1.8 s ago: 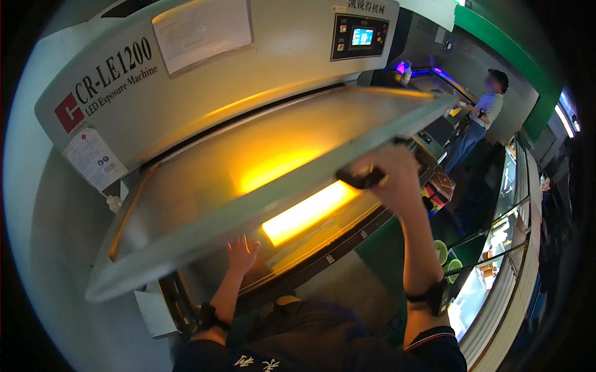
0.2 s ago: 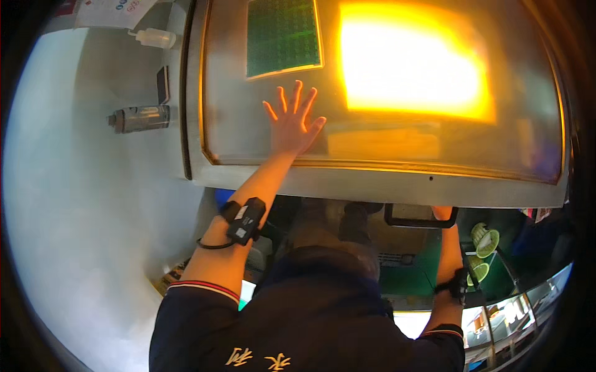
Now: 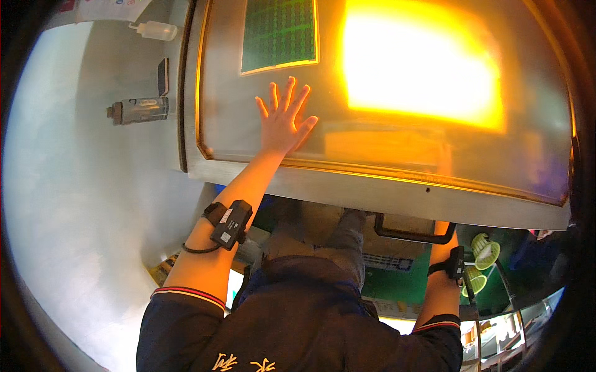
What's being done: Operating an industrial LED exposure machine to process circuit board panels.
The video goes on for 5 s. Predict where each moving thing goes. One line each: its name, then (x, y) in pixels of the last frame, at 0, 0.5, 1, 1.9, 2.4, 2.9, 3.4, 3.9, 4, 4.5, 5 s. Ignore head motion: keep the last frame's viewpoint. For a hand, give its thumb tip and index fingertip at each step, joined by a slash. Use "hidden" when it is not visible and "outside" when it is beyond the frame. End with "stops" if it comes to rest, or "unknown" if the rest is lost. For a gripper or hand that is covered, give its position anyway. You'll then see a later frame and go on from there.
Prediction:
metal-framed clear exposure lid: (377, 75) (370, 65) (363, 56) stops
long yellow squeegee with blue edge: (386, 149) (379, 157) (435, 250) (439, 215) (311, 143) (293, 0) (279, 104) outside outside (310, 124) (376, 122)
right hand: (431, 214)/(439, 203) (417, 188)/(422, 177) (413, 293)/(417, 280) (469, 258)/(475, 237) (366, 164)/(352, 143) outside (352, 121)/(332, 97) outside outside (364, 140)/(350, 107) unknown

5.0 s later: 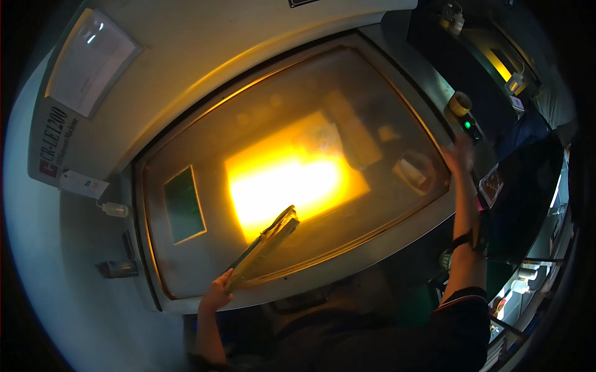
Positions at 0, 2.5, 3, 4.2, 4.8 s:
long yellow squeegee with blue edge: (263, 249) (248, 290) (255, 289) (249, 291) hidden
left hand: (231, 294)/(231, 269) (222, 319)/(220, 297) (229, 320)/(235, 303) (282, 302)/(286, 294) (284, 347)/(280, 346)
right hand: (443, 151)/(455, 132) outside/(405, 357) (368, 341)/(371, 333) (380, 354)/(381, 350) (396, 346)/(397, 341)

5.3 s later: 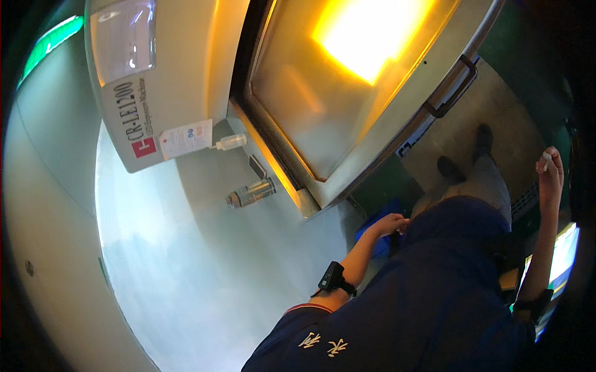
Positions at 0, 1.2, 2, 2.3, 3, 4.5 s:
left hand: (409, 219)/(404, 229) (399, 219)/(403, 215) (413, 233)/(407, 240) (401, 203)/(402, 193) (401, 193)/(410, 207) (417, 184)/(420, 174)
right hand: (545, 157)/(543, 152) (538, 125)/(536, 116) (529, 114)/(524, 106) (526, 112)/(523, 105) (523, 111)/(519, 105) (505, 102)/(501, 93)

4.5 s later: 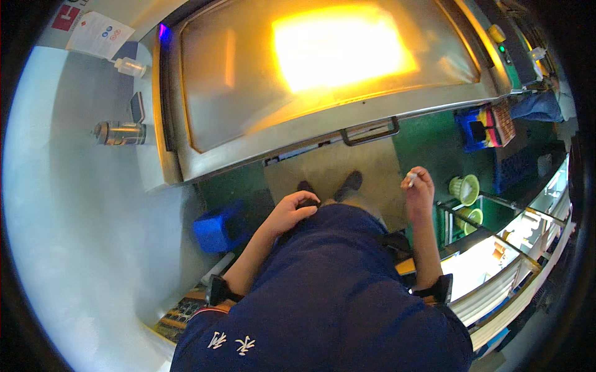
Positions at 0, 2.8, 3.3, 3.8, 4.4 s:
left hand: (314, 209)/(318, 202) (331, 176)/(336, 175) (340, 151)/(341, 158) (341, 129)/(332, 146) (353, 134)/(351, 146)

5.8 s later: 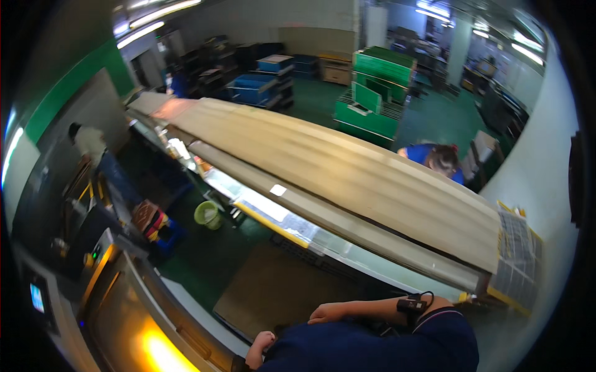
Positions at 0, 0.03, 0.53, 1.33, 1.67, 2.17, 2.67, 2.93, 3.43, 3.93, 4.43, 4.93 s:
metal-framed clear exposure lid: (149, 339) (149, 339) (149, 339) (149, 339) (149, 339) (149, 339) (149, 339) (149, 339) (149, 339) outside outside hidden
left hand: (272, 338)/(275, 338) (272, 338)/(275, 339) (284, 347)/(287, 347) (260, 356)/(261, 354) (257, 355)/(258, 355) (266, 341)/(265, 339) (273, 347)/(274, 344) (260, 359)/(261, 356) (229, 361)/(228, 358) (205, 341)/(210, 346) outside (288, 262)/(290, 284)
right hand: (308, 324)/(314, 326) (306, 326)/(312, 327) (306, 332)/(309, 330) (261, 333)/(263, 333) (255, 323)/(260, 324) (251, 310)/(259, 308) (219, 326)/(226, 323) (204, 343)/(209, 337) (172, 318)/(171, 314) (176, 321)/(173, 317) (136, 355)/(144, 359) outside

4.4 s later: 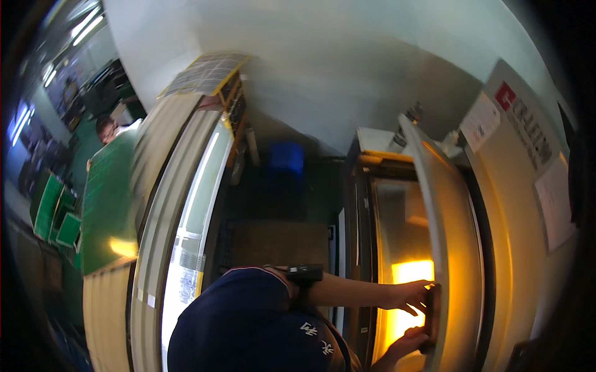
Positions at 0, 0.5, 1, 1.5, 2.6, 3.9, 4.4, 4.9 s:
metal-framed clear exposure lid: (452, 260) (487, 185) (487, 200) (487, 216) (478, 261) (416, 285) (413, 286) (408, 280)
large green circuit board panel: (110, 200) (110, 200) (117, 245) (147, 244) (422, 247) stops
left hand: (431, 285)/(435, 298) (207, 260)/(227, 254) (152, 281)/(154, 277) (153, 301)/(149, 292) (384, 253)/(379, 257) (394, 268)/(405, 259) (342, 275)/(343, 274) (338, 247)/(340, 243)
right hand: (425, 334)/(422, 328) (479, 296)/(485, 298) unknown

